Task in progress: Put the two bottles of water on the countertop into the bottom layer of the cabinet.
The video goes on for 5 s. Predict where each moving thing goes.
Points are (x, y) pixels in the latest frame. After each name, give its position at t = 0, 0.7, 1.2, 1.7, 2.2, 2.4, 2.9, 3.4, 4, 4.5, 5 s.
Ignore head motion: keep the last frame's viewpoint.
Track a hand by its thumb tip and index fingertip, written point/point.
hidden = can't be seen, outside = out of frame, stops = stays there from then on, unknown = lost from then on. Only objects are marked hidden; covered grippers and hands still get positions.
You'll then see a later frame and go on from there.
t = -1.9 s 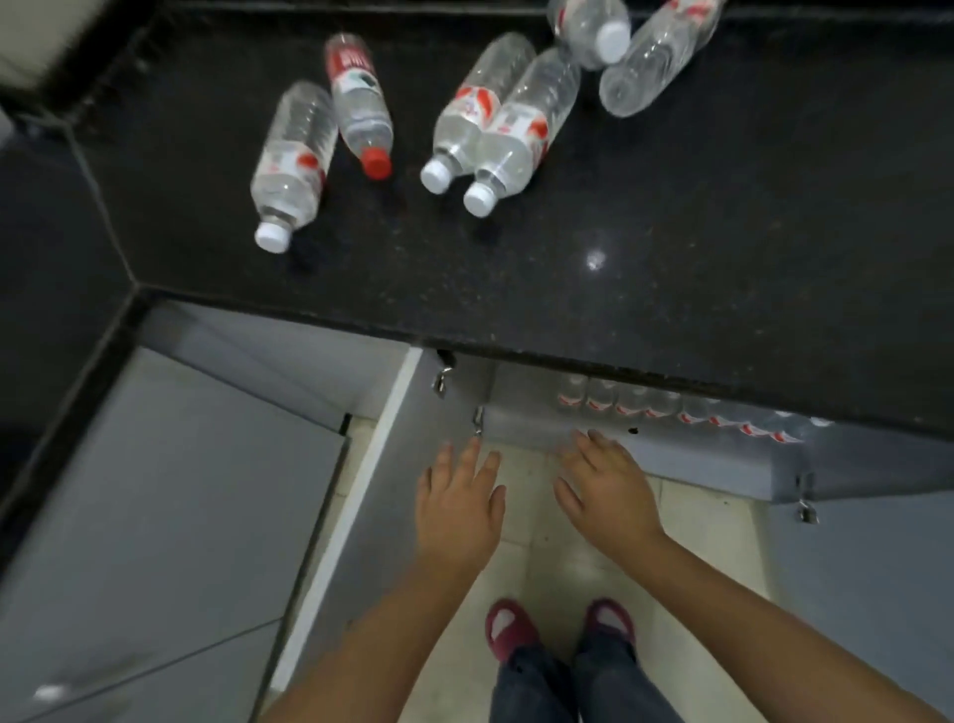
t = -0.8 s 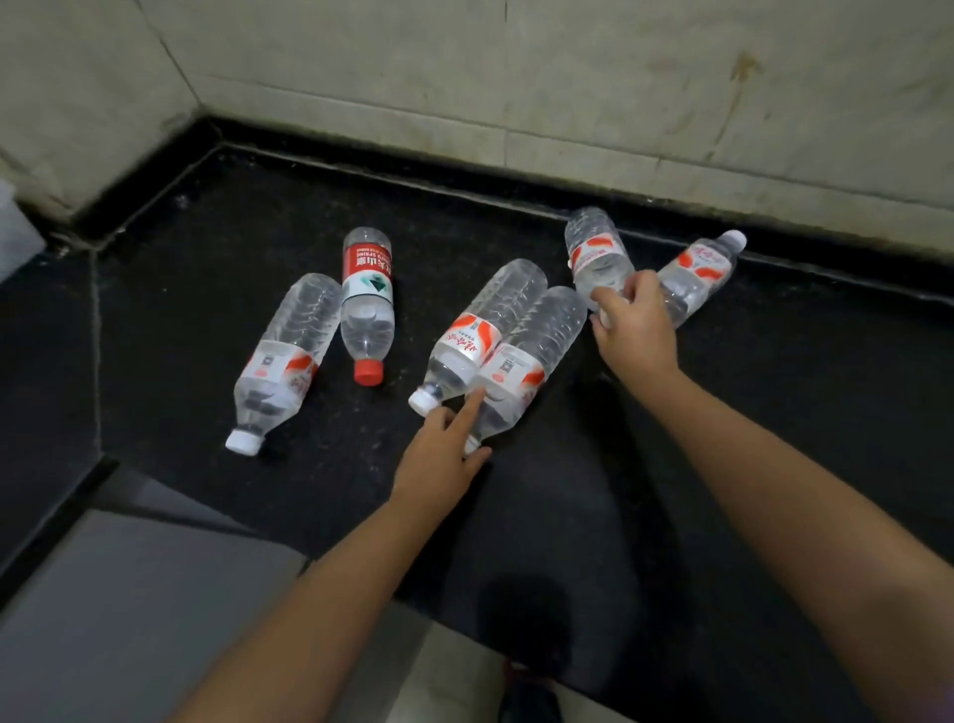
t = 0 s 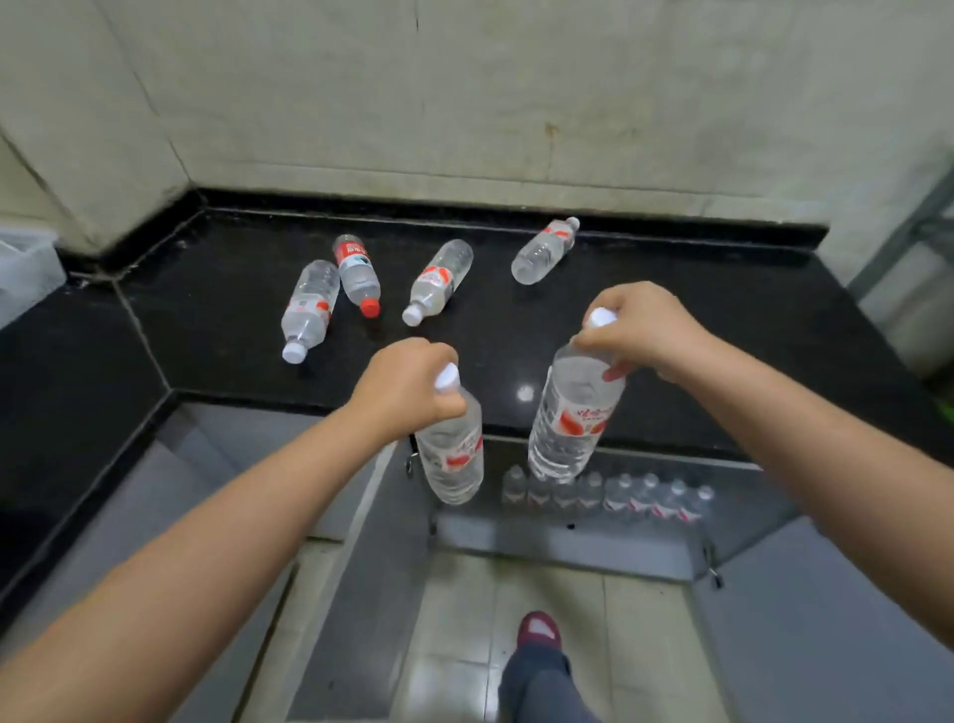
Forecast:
clear water bottle with white cap: (450, 440) (484, 539) (466, 523) (462, 520) (462, 522) (463, 521) (460, 514) (468, 497) (463, 487) stops
clear water bottle with white cap: (574, 405) (546, 528) (508, 523) (499, 520) (486, 504) (487, 492) (488, 495) (485, 495) (488, 488) stops
left hand: (455, 391)/(446, 379) (484, 539)/(479, 521) (467, 516)/(464, 503) (460, 503)/(457, 479) (453, 502)/(455, 478) (452, 500)/(453, 476) (456, 494)/(455, 478) (466, 478)/(466, 458) (469, 503)/(473, 483) (500, 578)/(483, 551) (455, 475)/(437, 429)
right hand: (572, 344)/(582, 340) (546, 529)/(547, 517) (508, 513)/(512, 513) (504, 510)/(488, 490) (485, 492)/(487, 485) (486, 480)/(486, 471) (487, 476)/(485, 465) (491, 474)/(486, 453) (504, 515)/(506, 513) (534, 550)/(539, 524) (561, 455)/(573, 420)

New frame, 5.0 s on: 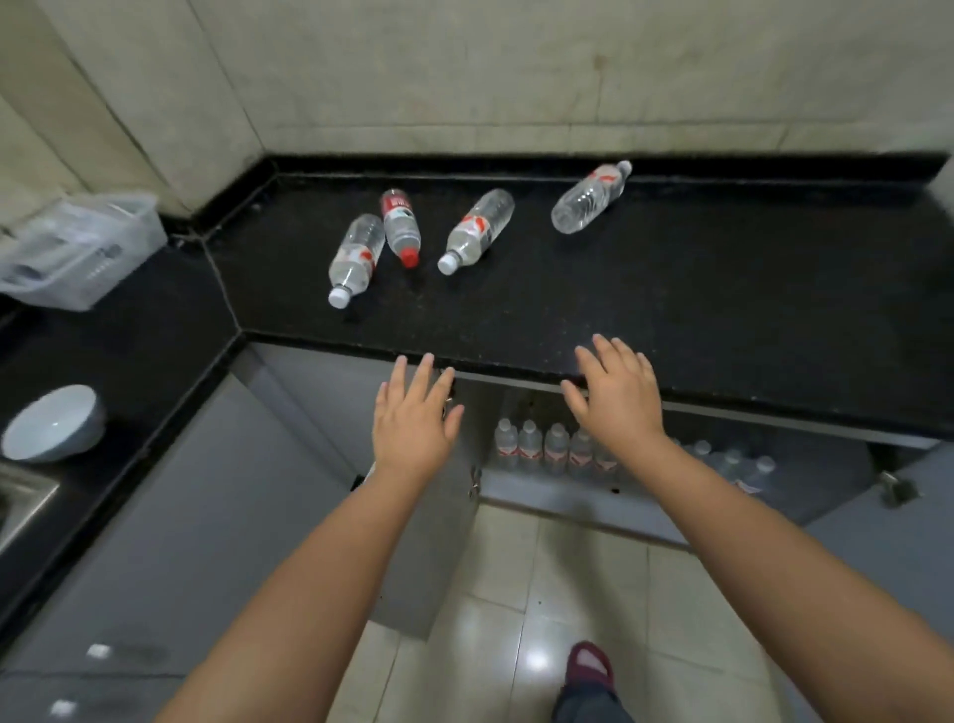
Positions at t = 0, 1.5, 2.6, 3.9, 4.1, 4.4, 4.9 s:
clear water bottle with white cap: (477, 230) (478, 235) (500, 344) (680, 526) (688, 522) stops
clear water bottle with white cap: (590, 197) (548, 268) (647, 386) (729, 538) (727, 531) (727, 530) (741, 512)
left hand: (458, 401)/(446, 359) (461, 284)/(449, 247) (503, 316)/(511, 307) (671, 513)/(673, 512) (683, 509)/(692, 494) (686, 501)/(698, 472) (688, 494)/(694, 477)
right hand: (568, 391)/(585, 358) (561, 222)/(554, 217) (643, 333)/(633, 314) (730, 525)/(729, 516) (735, 517)/(729, 500) (738, 520)/(741, 502) (754, 492)/(759, 480)

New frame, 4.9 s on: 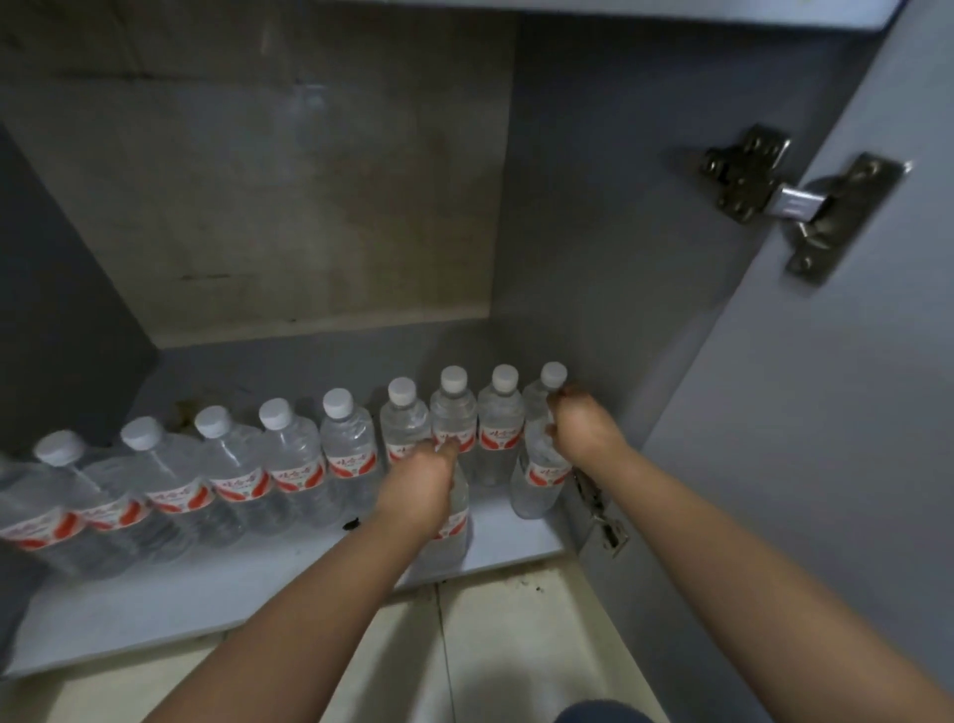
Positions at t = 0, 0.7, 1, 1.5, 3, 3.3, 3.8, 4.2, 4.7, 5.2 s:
clear water bottle with white cap: (449, 517) (518, 469) (515, 469) (501, 444) stops
clear water bottle with white cap: (543, 465) (546, 467) (543, 472) (553, 443) stops
water bottle with red cap: outside outside outside outside outside outside hidden hidden hidden (387, 567)
left hand: (444, 466)/(452, 430) (521, 423)/(522, 397) (514, 438)/(512, 388) (390, 503)/(399, 453) unknown
right hand: (552, 421)/(554, 400) (542, 432)/(554, 385) (541, 457)/(547, 421) (509, 507)/(525, 531) unknown

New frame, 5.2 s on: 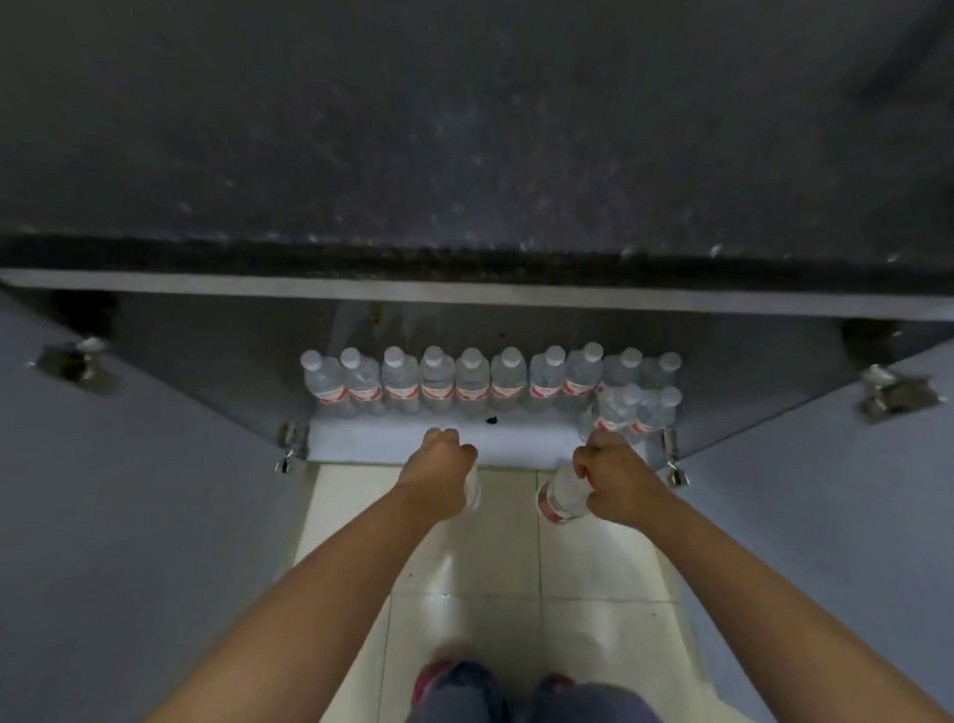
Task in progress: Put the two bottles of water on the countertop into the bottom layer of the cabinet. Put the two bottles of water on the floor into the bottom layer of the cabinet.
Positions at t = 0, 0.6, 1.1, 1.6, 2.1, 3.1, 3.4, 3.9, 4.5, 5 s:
clear water bottle with white cap: (468, 486) (501, 457) (502, 459) (500, 461) (504, 458) (548, 426) (549, 424) (538, 417) stops
water bottle with red cap: (565, 493) (559, 447) (563, 447) (564, 434) (574, 436) (575, 429) (574, 423) stops
left hand: (450, 479)/(457, 459) (512, 440)/(523, 410) (516, 427)/(515, 381) (512, 437)/(516, 388) (508, 435)/(512, 406) (562, 401)/(548, 381) (556, 401)/(550, 374) (532, 413)/(537, 389) (318, 710)/(288, 644) unknown
right hand: (597, 492)/(577, 471) (576, 434)/(566, 422) (558, 415)/(580, 408) (581, 411)/(558, 396) (580, 407)/(589, 410) (580, 396)/(576, 374) (583, 399)/(578, 379) (572, 426)/(577, 417) (420, 638)/(447, 606) unknown

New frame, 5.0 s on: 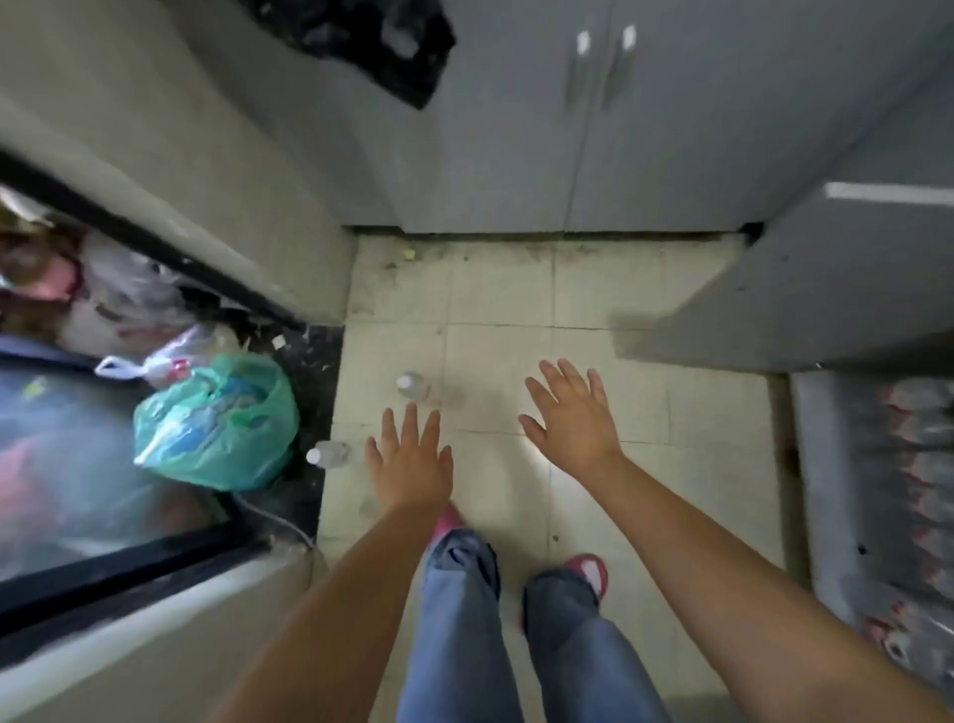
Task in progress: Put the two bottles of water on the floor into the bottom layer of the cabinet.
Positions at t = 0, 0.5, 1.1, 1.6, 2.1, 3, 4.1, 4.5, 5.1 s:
clear water bottle with white cap: (329, 455) (329, 455) (325, 447) (400, 418) (671, 451) (882, 539) (879, 530) (891, 546) (894, 548)
clear water bottle with white cap: (416, 388) (416, 388) (413, 390) (501, 413) (729, 552) (881, 581) (882, 580) (897, 581) (902, 580)
left hand: (445, 441)/(431, 401) (296, 461)/(279, 444) (321, 456)/(315, 451) (385, 438)/(400, 422) (660, 470)/(677, 462) (925, 549)/(945, 548) (925, 545)/(943, 540) (946, 565)/outside (942, 563)/outside
right hand: (521, 414)/(529, 375) (375, 405)/(380, 381) (413, 390)/(406, 388) (516, 451)/(506, 437) (749, 564)/(745, 553) (932, 593)/(940, 580) (946, 594)/(951, 592) outside outside

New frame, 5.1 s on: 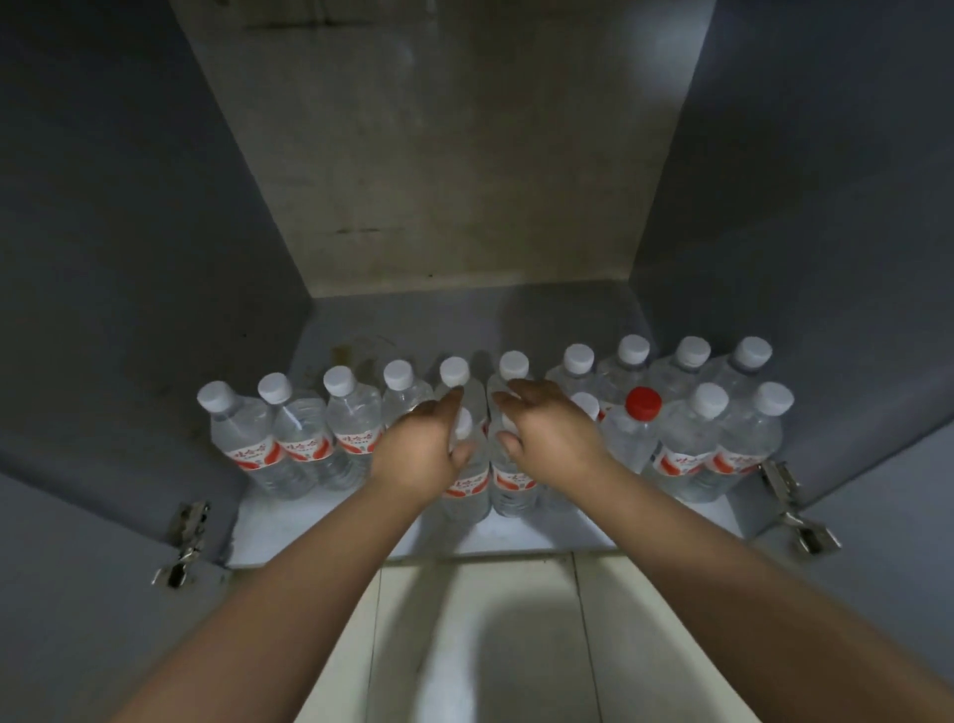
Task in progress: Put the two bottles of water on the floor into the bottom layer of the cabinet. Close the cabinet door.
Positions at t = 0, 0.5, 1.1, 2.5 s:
grey cabinet door: (879, 552) (879, 552) outside (917, 388)
left hand: (468, 439)/(455, 382) (715, 469)/(688, 370) unknown
right hand: (503, 429)/(497, 391) (937, 516)/(894, 529) unknown

